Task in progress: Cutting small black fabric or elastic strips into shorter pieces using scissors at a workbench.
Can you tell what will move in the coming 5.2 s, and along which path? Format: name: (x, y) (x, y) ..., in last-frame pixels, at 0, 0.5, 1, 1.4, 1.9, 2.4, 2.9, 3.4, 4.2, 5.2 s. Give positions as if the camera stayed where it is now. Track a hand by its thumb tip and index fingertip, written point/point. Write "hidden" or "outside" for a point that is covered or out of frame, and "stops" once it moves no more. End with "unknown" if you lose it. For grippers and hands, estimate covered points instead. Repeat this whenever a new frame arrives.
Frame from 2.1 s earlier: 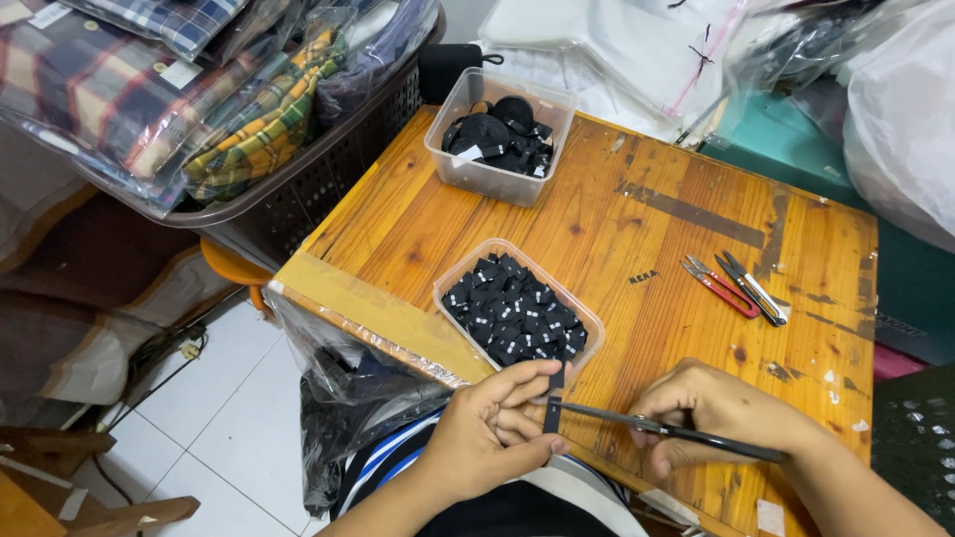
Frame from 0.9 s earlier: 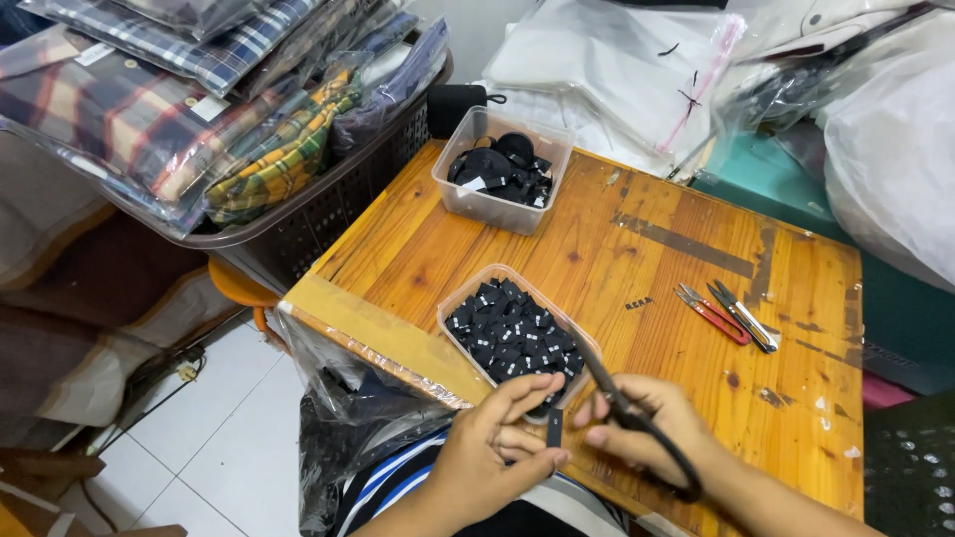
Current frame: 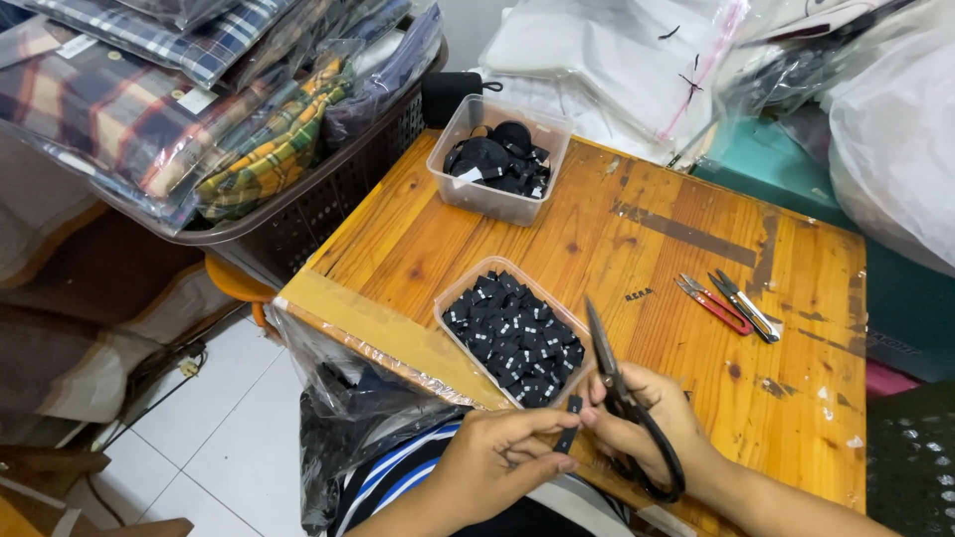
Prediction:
large black scissors: (627, 403) (677, 439) (665, 446) (662, 446) (656, 432) (651, 415) (630, 421) (609, 403) (638, 415) (681, 444)
black fabric label strip: (569, 427) (542, 411) (554, 414) (554, 415) (547, 424) (534, 416) (538, 417) (554, 430) (572, 438) (544, 415)
left hand: (570, 464)/(577, 421) (557, 443)/(552, 386) (565, 449)/(567, 399) (563, 446)/(564, 397) (560, 451)/(556, 386) (550, 432)/(536, 364) (550, 441)/(521, 348) (561, 450)/(536, 351) (570, 459)/(552, 369) (556, 455)/(552, 388)
right hand: (578, 412)/(596, 406) (650, 495)/(619, 443) (627, 479)/(598, 455) (623, 481)/(603, 457) (623, 469)/(621, 456) (614, 442)/(614, 431) (588, 442)/(617, 449) (560, 415)/(576, 417) (582, 432)/(603, 419) (687, 507)/(647, 466)

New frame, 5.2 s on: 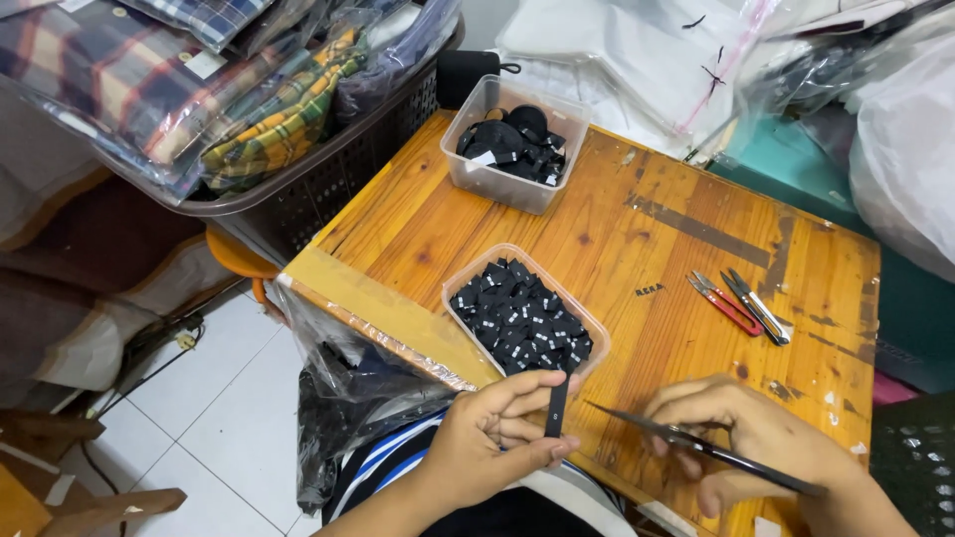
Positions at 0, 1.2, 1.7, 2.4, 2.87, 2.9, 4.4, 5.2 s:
large black scissors: (698, 445) (674, 448) (674, 430) (634, 413) (640, 399) (636, 400) (653, 441) (658, 433)
black fabric label strip: (557, 407) (566, 413) (556, 411) (568, 426) (580, 418) (580, 419) (560, 398) (553, 407)
left hand: (567, 448)/(566, 380) (575, 453)/(581, 386) (567, 439)/(554, 350) (574, 450)/(569, 363) (580, 455)/(577, 398) (581, 457)/(581, 403) (564, 434)/(568, 373) (563, 431)/(564, 365)
right hand: (705, 509)/(659, 464) (638, 490)/(649, 475) (637, 463)/(648, 454) (579, 439)/(601, 422) (591, 407)/(615, 404) (590, 407)/(613, 404) (616, 477)/(629, 469) (614, 468)/(634, 461)

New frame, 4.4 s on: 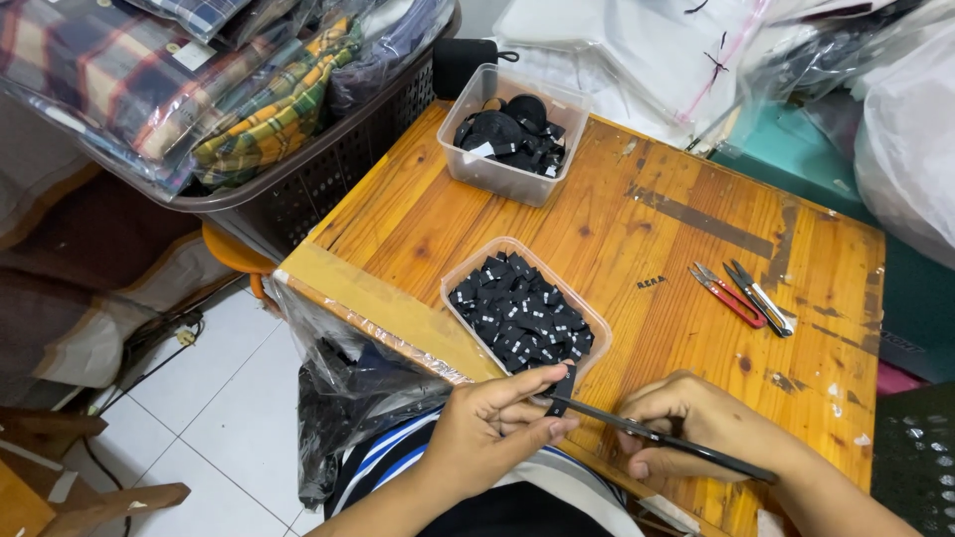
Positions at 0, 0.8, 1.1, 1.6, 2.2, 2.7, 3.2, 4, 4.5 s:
large black scissors: (654, 436) (659, 427) (658, 408) (625, 409) (683, 397) (654, 391) (716, 428) (698, 440) (695, 439)
black fabric label strip: (560, 394) (552, 404) (539, 400) (569, 423) (599, 415) (593, 449) (566, 427) (573, 433) (575, 432)
left hand: (564, 430)/(567, 368) (562, 428)/(562, 360) (551, 411)/(509, 319) (571, 435)/(559, 342) (578, 434)/(581, 421) (600, 502)/(618, 428) (579, 469)/(576, 383) (588, 468)/(590, 389) (590, 470)/(597, 391)
right hand: (616, 473)/(630, 464) (615, 463)/(634, 455) (616, 432)/(645, 437) (574, 440)/(604, 419) (629, 406)/(654, 403) (605, 402)/(628, 397) (699, 482)/(665, 443) (662, 478)/(658, 464) (657, 473)/(657, 464)

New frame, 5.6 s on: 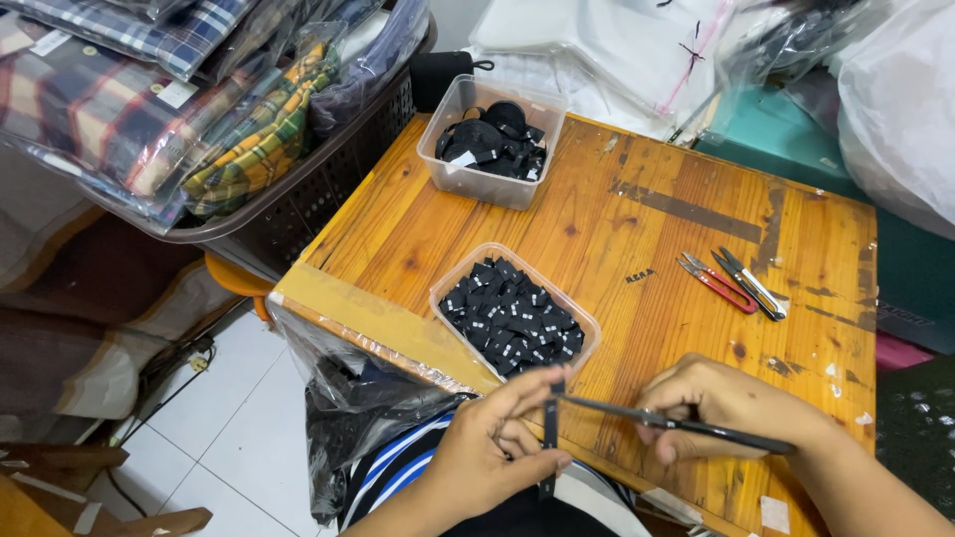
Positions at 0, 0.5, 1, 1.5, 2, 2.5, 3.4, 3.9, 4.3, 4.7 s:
large black scissors: (671, 422) (645, 403) (629, 398) (631, 408) (658, 387) (678, 434) (663, 440) (662, 427) (635, 412) (631, 401)
black fabric label strip: (549, 433) (540, 429) (549, 437) (574, 424) (559, 427) (550, 428) (557, 435) (546, 432) stops
left hand: (568, 465)/(567, 373) (555, 438)/(500, 333) (562, 454)/(516, 338) (575, 462)/(568, 391) (572, 463)/(574, 410) (563, 456)/(561, 392) (567, 465)/(567, 404) (558, 446)/(522, 343) (563, 454)/(518, 334) (559, 447)/(512, 332)
right hand: (645, 468)/(653, 455) (606, 424)/(628, 431) (589, 420)/(605, 423) (582, 423)/(605, 419) (643, 450)/(631, 402) (656, 485)/(645, 453) (632, 487)/(639, 466) (636, 469)/(643, 451) (602, 439)/(621, 444) (593, 422)/(620, 434)

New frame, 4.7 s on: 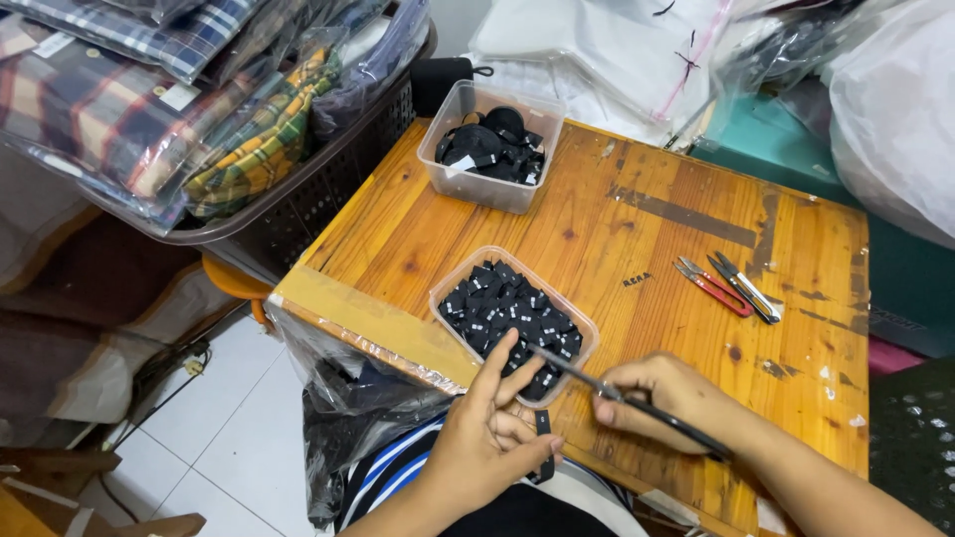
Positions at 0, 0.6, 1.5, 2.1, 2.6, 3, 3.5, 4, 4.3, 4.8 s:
large black scissors: (627, 400) (603, 415) (647, 411) (594, 484) (573, 460) (572, 449) (567, 449) (570, 451) (590, 417) (580, 397)
black fabric label strip: (543, 436) (559, 438) (475, 394) (472, 383) (500, 377) (501, 379) (494, 377) (492, 380) (503, 395) (506, 405)
left hand: (556, 445)/(509, 331) (567, 462)/(526, 338) (506, 384)/(506, 377) (500, 375)/(504, 369) (496, 380)/(508, 391) (496, 382)/(505, 390) (494, 380)/(504, 388) (493, 380)/(505, 388) (510, 392)/(522, 396) (522, 407)/(527, 414)
right hand: (590, 420)/(616, 433) (555, 434)/(584, 423) (599, 486)/(593, 401) (610, 526)/(570, 444) (589, 481)/(548, 449) (577, 465)/(544, 437) (569, 464)/(537, 438) (567, 471)/(542, 439) (580, 435)/(570, 410) (535, 398)/(556, 388)

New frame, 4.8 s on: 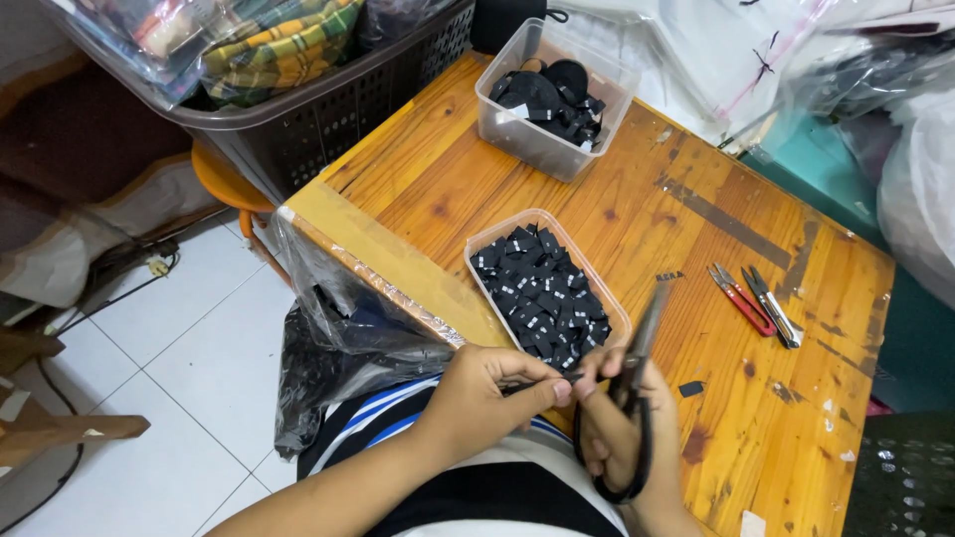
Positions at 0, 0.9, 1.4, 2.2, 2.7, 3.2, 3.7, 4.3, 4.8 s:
large black scissors: (628, 388) (618, 447) (603, 438) (646, 420) (644, 404) (675, 442) (609, 441) (605, 431) (604, 430)
black fabric label strip: (546, 380) (557, 358) (544, 358) (549, 359) (555, 393) (523, 376) (562, 353) (549, 347) (548, 348)
left hand: (567, 387)/(568, 395) (547, 358)/(567, 373) (545, 359)/(557, 378) (555, 372)/(567, 353) (582, 407)/(577, 372) (563, 370)/(572, 373) (553, 353)/(563, 357) (554, 357)/(561, 374) (556, 358)/(561, 376)
right hand: (577, 379)/(603, 374) (604, 454)/(578, 468) (582, 432)/(577, 469) (610, 418)/(615, 421) (592, 392)/(620, 396) (651, 428)/(619, 413) (616, 461)/(584, 470) (613, 440)/(579, 466) (606, 437)/(585, 466)

